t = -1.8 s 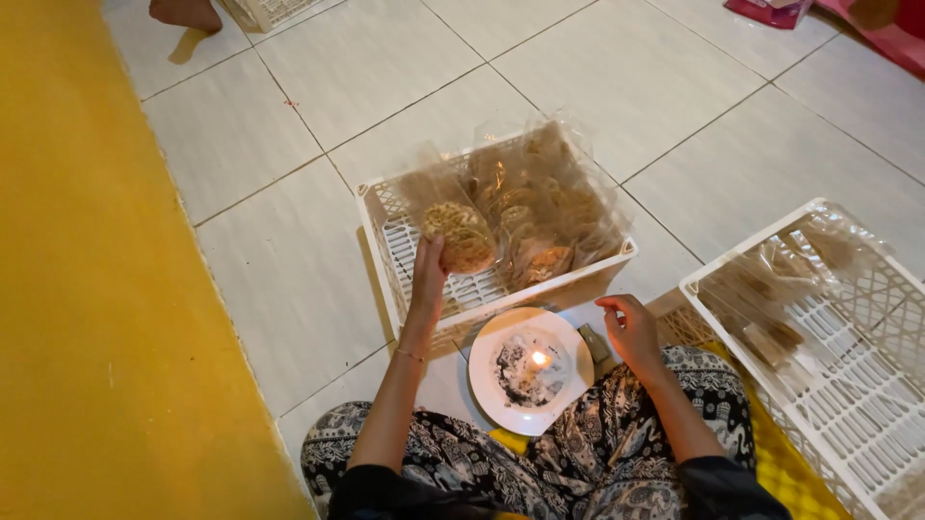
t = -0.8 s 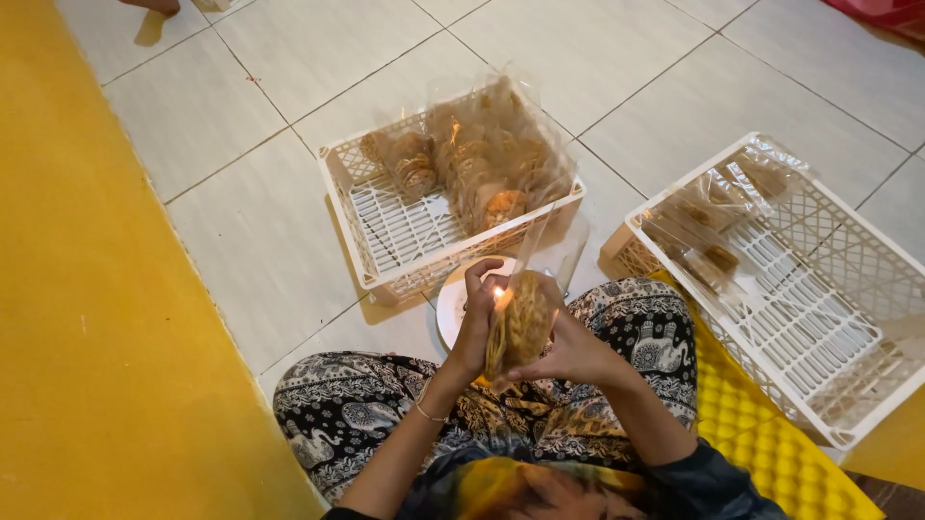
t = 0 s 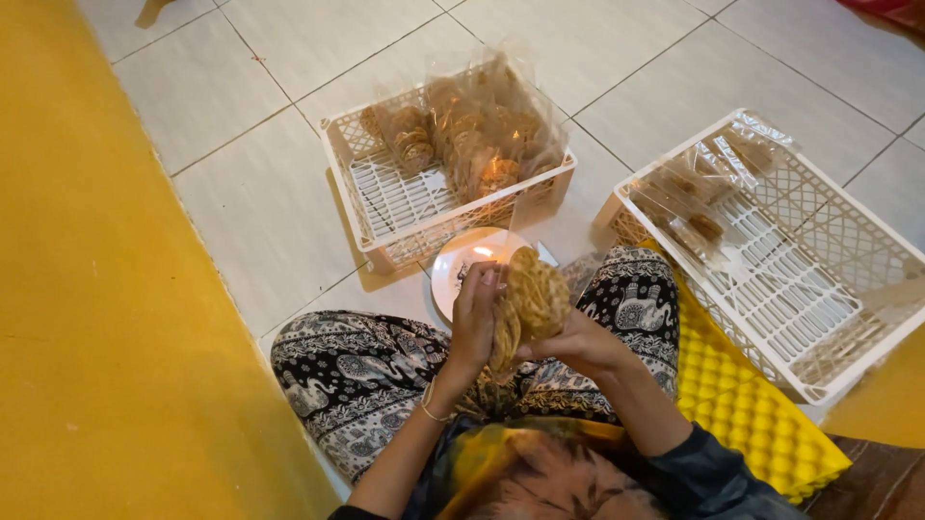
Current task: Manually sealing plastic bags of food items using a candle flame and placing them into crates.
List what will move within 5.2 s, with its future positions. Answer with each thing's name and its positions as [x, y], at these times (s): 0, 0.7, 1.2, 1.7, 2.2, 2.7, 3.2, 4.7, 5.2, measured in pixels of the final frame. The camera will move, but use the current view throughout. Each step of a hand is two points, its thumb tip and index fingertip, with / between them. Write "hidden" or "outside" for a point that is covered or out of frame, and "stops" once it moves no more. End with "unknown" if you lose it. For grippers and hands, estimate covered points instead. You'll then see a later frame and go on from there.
clear plastic bag of round crackers: [529, 300] [483, 307] [465, 345] [442, 366] [434, 364] [436, 367] [427, 371] [390, 376] [397, 383]
left hand: [498, 270]/[520, 271] [477, 330]/[476, 343] [474, 361]/[458, 331] [455, 385]/[439, 345] [436, 375]/[414, 326] [446, 373]/[431, 341] [396, 369]/[400, 355] [344, 379]/[345, 359] [355, 373]/[352, 360]
right hand: [512, 349]/[497, 285] [491, 330]/[488, 288] [469, 351]/[470, 306] [448, 374]/[461, 317] [441, 356]/[438, 309] [439, 350]/[416, 338] [445, 342]/[432, 337] [440, 346]/[426, 327] [433, 351]/[428, 339]

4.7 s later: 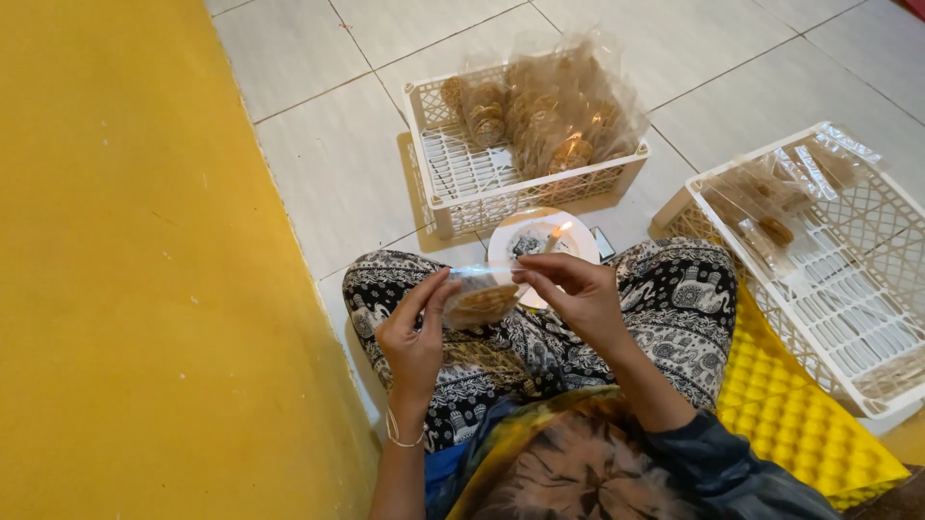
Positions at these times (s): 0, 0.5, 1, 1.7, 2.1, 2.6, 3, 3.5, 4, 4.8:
clear plastic bag of round crackers: [481, 298] [484, 308] [507, 308] [517, 316] [521, 314] [535, 329] [559, 322] [595, 302] [615, 296] [617, 278]
left hand: [441, 291]/[446, 272] [446, 293]/[446, 280] [455, 287]/[448, 272] [506, 300]/[498, 303] [506, 302]/[502, 310] [522, 318]/[514, 311] [528, 312]/[527, 301] [550, 277]/[542, 271] [601, 275]/[595, 274] [609, 252]/[601, 260]
right hand: [528, 280]/[520, 259] [521, 284]/[518, 271] [523, 285]/[517, 276] [533, 284]/[526, 281] [534, 300]/[522, 284] [540, 315]/[535, 312] [575, 306]/[573, 304] [615, 292]/[610, 289] [625, 270]/[614, 269] [639, 251]/[629, 246]

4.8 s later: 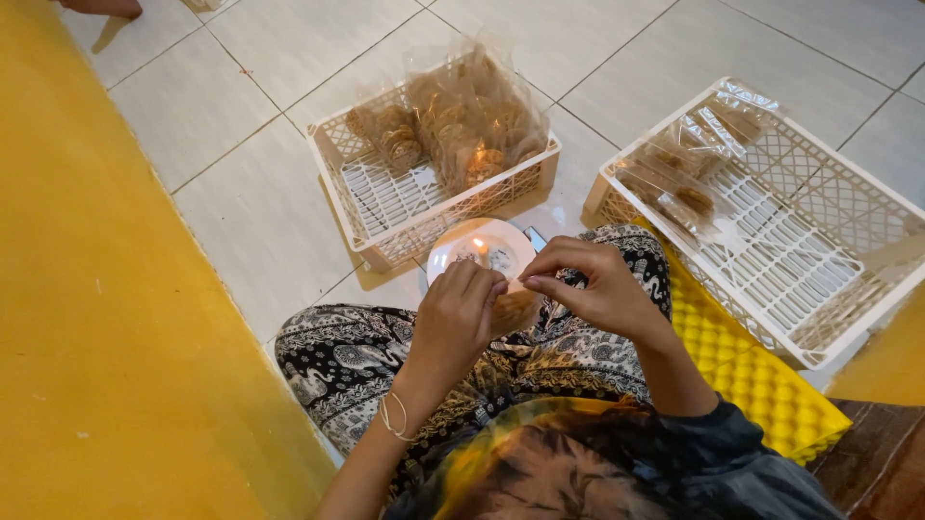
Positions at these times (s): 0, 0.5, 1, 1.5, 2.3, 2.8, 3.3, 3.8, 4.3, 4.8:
clear plastic bag of round crackers: [515, 309] [524, 300] [523, 295] [507, 333] [481, 341] [486, 310] [493, 313] [500, 312] [505, 299] [510, 293]
left hand: [502, 283]/[501, 289] [509, 280]/[505, 290] [510, 280]/[510, 292] [486, 338]/[489, 338] [461, 336]/[469, 340] [476, 304]/[478, 315] [479, 284]/[486, 299] [491, 288]/[486, 295] [493, 284]/[489, 287] [491, 273]/[483, 277]
right hand: [527, 279]/[515, 277] [537, 279]/[531, 273] [540, 275]/[534, 277] [514, 313]/[512, 312] [492, 324]/[484, 320] [507, 295]/[491, 285] [534, 249]/[512, 235] [513, 284]/[503, 279] [514, 276]/[504, 271] [514, 270]/[504, 264]

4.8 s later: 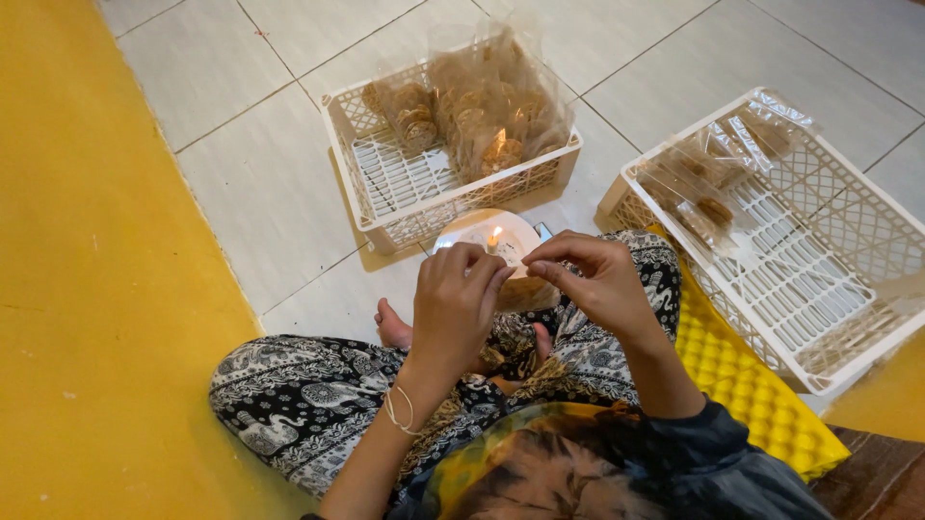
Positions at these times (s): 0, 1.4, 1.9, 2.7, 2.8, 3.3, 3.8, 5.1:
left hand: [509, 268]/[499, 271] [513, 251]/[522, 278] [520, 260]/[519, 260] [513, 263]/[514, 268] [515, 265]/[516, 269] [505, 261]/[510, 270] [524, 271]/[516, 272] [509, 267]/[503, 270]
right hand: [532, 267]/[523, 260] [531, 270]/[525, 261] [533, 271]/[529, 280] [548, 261]/[537, 255] [550, 261]/[541, 247] [548, 257]/[533, 247] [540, 265]/[534, 259] [547, 255]/[535, 249]

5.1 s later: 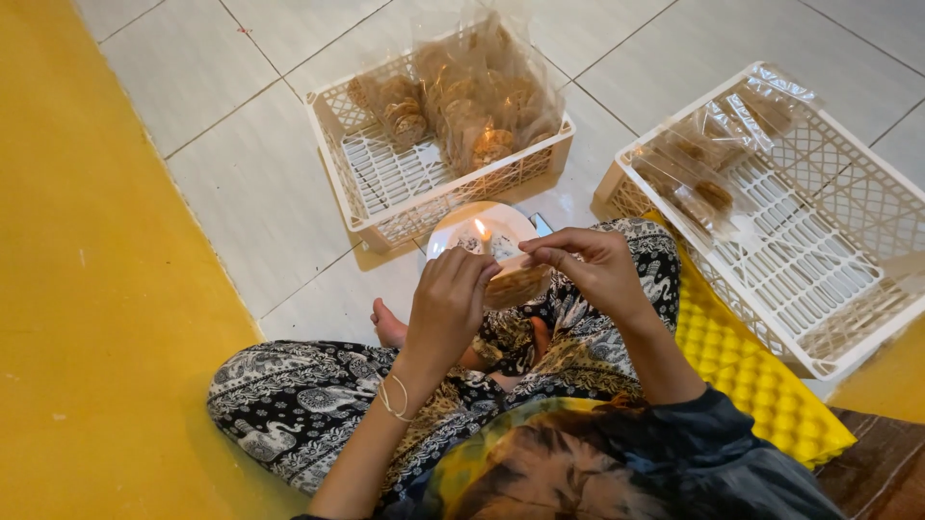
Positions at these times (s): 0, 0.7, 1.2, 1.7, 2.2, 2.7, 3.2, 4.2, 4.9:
clear plastic bag of round crackers: [517, 283] [523, 289] [529, 295] [519, 293] [523, 297] [514, 279] [510, 296] [558, 263] [572, 272]
left hand: [497, 266]/[492, 269] [491, 280]/[493, 282] [494, 291]/[494, 290] [465, 286]/[463, 277] [506, 270]/[500, 273] [500, 262]/[498, 270] [493, 264]/[493, 273] [552, 233]/[541, 241] [565, 236]/[557, 247]
right hand: [536, 252]/[523, 247] [554, 252]/[542, 250] [562, 255]/[552, 254] [552, 264]/[540, 265] [528, 263]/[511, 263] [544, 257]/[521, 244] [525, 267]/[518, 269] [568, 233]/[558, 231] [582, 229]/[575, 228]

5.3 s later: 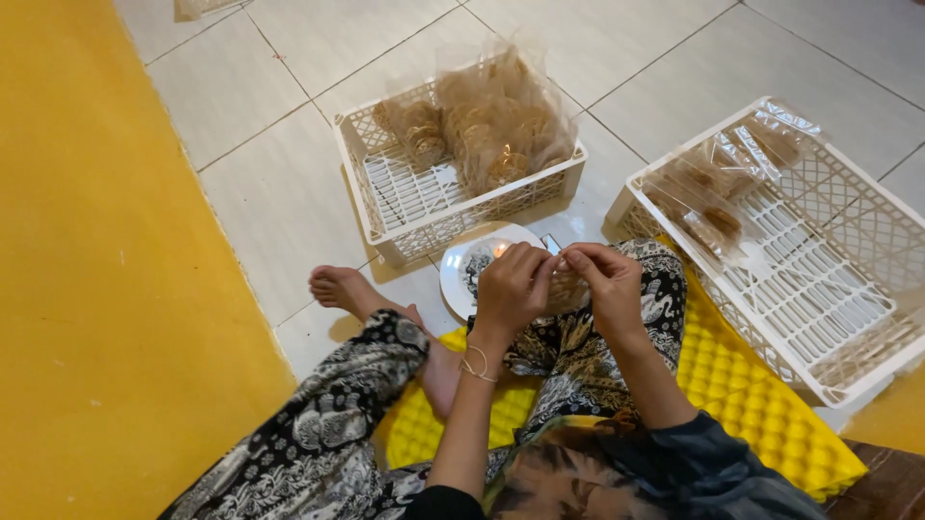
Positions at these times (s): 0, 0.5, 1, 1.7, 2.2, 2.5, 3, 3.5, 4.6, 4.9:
clear plastic bag of round crackers: [565, 287] [547, 282] [530, 282] [515, 323] [509, 321] [507, 322] [505, 324] [505, 325] [495, 314] [492, 312]
left hand: [555, 255]/[550, 270] [544, 250]/[536, 263] [524, 247]/[521, 260] [510, 272]/[503, 286] [500, 276]/[494, 285] [499, 277]/[492, 286] [495, 279]/[488, 288] [494, 279]/[487, 288] [453, 286]/[456, 286] [446, 285]/[450, 287]
right hand: [572, 251]/[564, 250] [555, 246]/[542, 249] [533, 247]/[526, 250] [513, 269]/[511, 272] [512, 277]/[509, 281] [510, 279]/[507, 283] [508, 279]/[503, 287] [508, 280]/[503, 285] [503, 265]/[498, 270] [497, 262]/[493, 267]

